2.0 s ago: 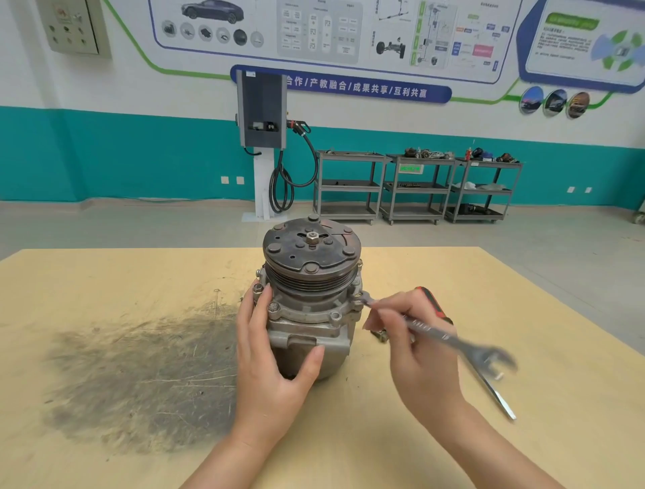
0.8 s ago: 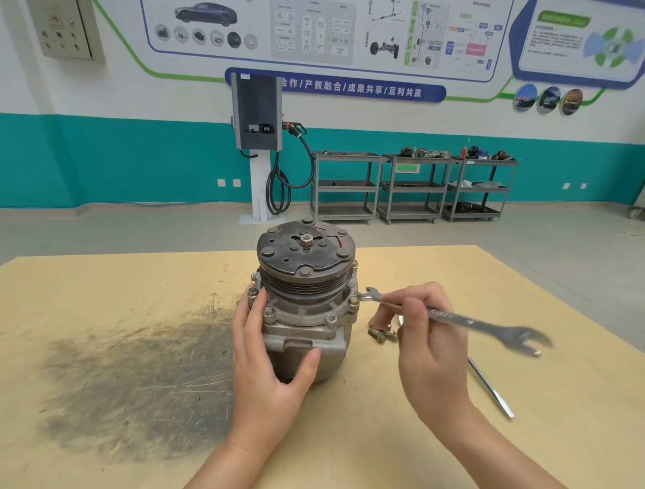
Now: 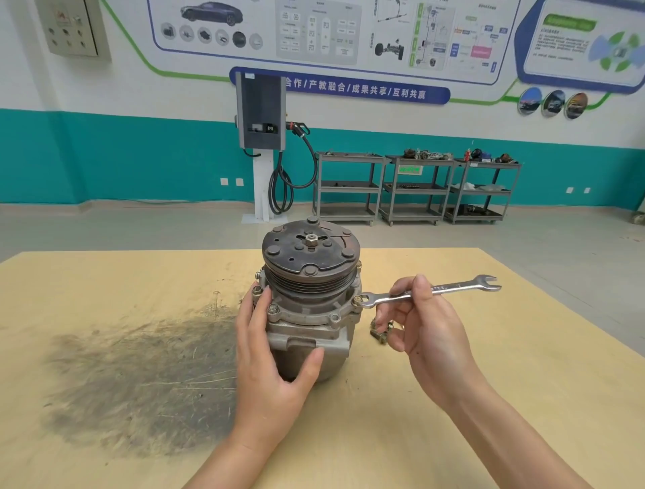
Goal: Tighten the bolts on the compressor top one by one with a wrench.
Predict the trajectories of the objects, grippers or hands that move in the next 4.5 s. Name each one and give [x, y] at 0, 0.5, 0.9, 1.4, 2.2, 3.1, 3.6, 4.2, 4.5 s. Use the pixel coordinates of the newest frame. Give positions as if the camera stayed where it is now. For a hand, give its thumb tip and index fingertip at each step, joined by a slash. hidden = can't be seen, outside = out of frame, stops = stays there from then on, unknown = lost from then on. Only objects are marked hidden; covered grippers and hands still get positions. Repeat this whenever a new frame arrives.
silver open-end wrench: [428, 291] [444, 332] [425, 294] [426, 295] [450, 301] [420, 294] [404, 354] [424, 292] [406, 350]
right hand: [416, 272]/[390, 295] [394, 299]/[372, 312] [415, 277]/[394, 295] [414, 278]/[394, 299] [433, 275]/[394, 298] [416, 276]/[387, 295] [371, 316]/[358, 314] [417, 275]/[388, 294] [369, 308]/[354, 318]

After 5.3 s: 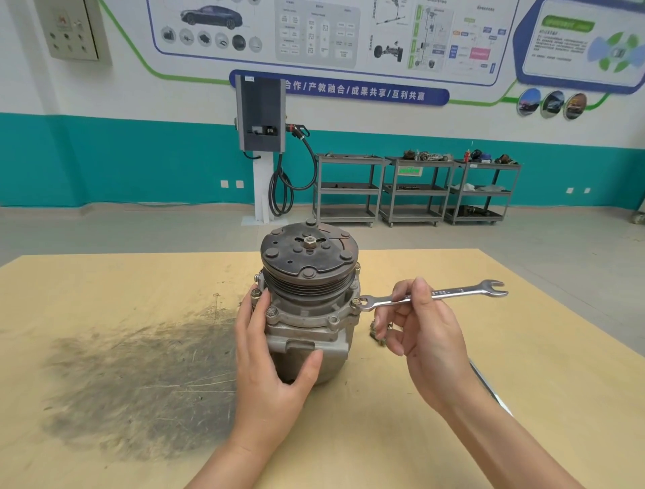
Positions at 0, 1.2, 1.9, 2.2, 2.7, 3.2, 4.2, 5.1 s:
silver open-end wrench: [431, 295] [433, 328] [392, 311] [390, 309] [400, 289] [414, 331] [416, 339] [404, 331]
brass-coloured hex bolt: hidden hidden hidden hidden hidden hidden [395, 337] [382, 328]
left hand: [323, 352]/[272, 291] [326, 356]/[271, 292] [313, 352]/[238, 288] [319, 351]/[243, 281] [330, 355]/[255, 287] stops
right hand: [415, 276]/[392, 301] [382, 307]/[371, 306] [376, 281]/[348, 291] [371, 280]/[351, 294] [373, 267]/[355, 277] [393, 323]/[386, 326] [392, 337]/[394, 329] [384, 331]/[382, 323]

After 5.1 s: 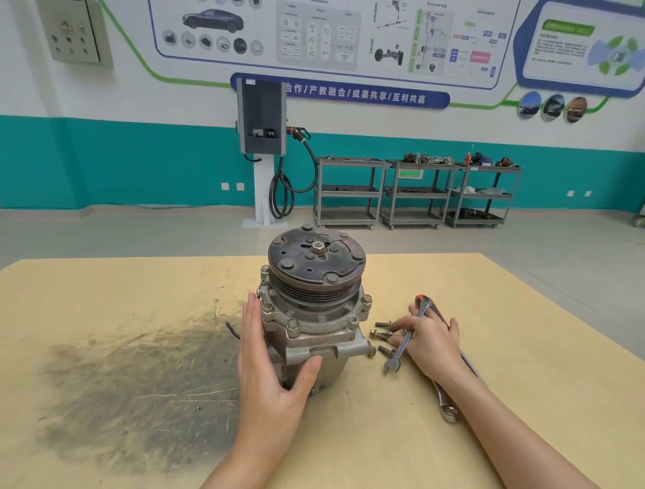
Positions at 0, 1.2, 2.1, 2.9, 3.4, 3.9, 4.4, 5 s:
silver open-end wrench: [406, 338] [402, 326] [394, 335] [382, 329] stops
brass-coloured hex bolt: [384, 335] [366, 306] [350, 313] stops
right hand: [385, 337]/[384, 329] [370, 303]/[375, 309] [349, 319]/[338, 310] [337, 321]/[355, 314] [343, 320]/[354, 312] [344, 318]/[346, 312] stops

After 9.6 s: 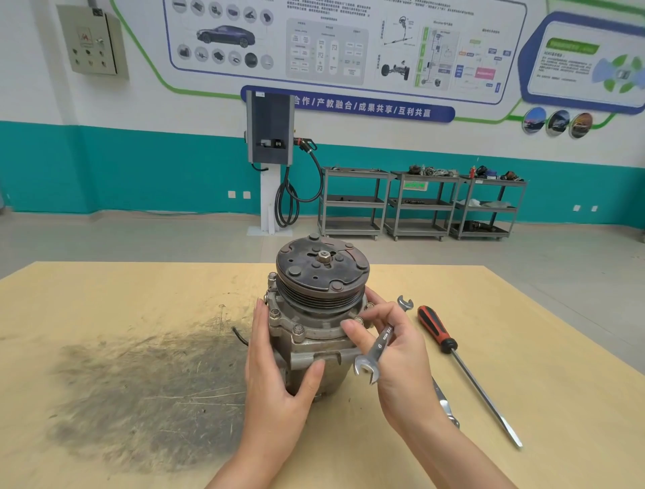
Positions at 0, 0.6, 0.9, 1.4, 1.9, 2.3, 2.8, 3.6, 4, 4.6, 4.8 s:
right hand: [342, 327]/[356, 323] [348, 323]/[353, 320] [347, 322]/[351, 323] [351, 323]/[353, 323] [350, 325]/[354, 323] [353, 321]/[347, 322] [353, 323]/[345, 316] [345, 330]/[357, 321] [343, 328]/[352, 327] [344, 328]/[360, 326] [354, 322]/[347, 315]

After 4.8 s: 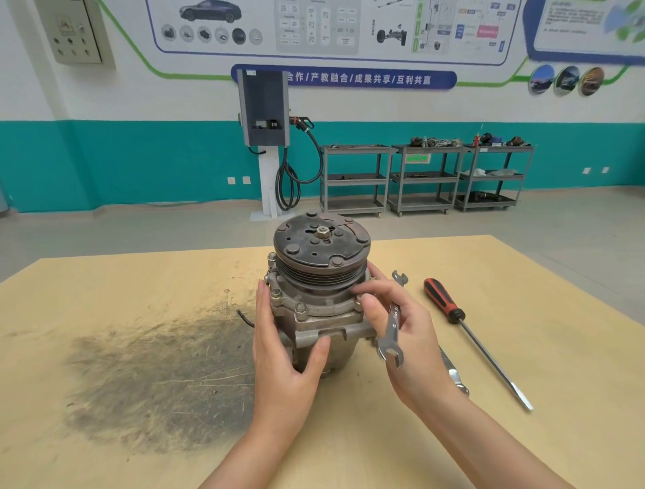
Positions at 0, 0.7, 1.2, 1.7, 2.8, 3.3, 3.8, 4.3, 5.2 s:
silver open-end wrench: [394, 318] [389, 314] [458, 300] [447, 284] [423, 284] [404, 269] [426, 328] [430, 279] [432, 327]
right hand: [357, 297]/[349, 291] [350, 306]/[354, 302] [478, 271]/[411, 248] [422, 269]/[409, 266] [415, 273]/[392, 289] [398, 255]/[385, 276] [389, 301]/[376, 315] [429, 266]/[402, 287] [394, 297]/[380, 319]

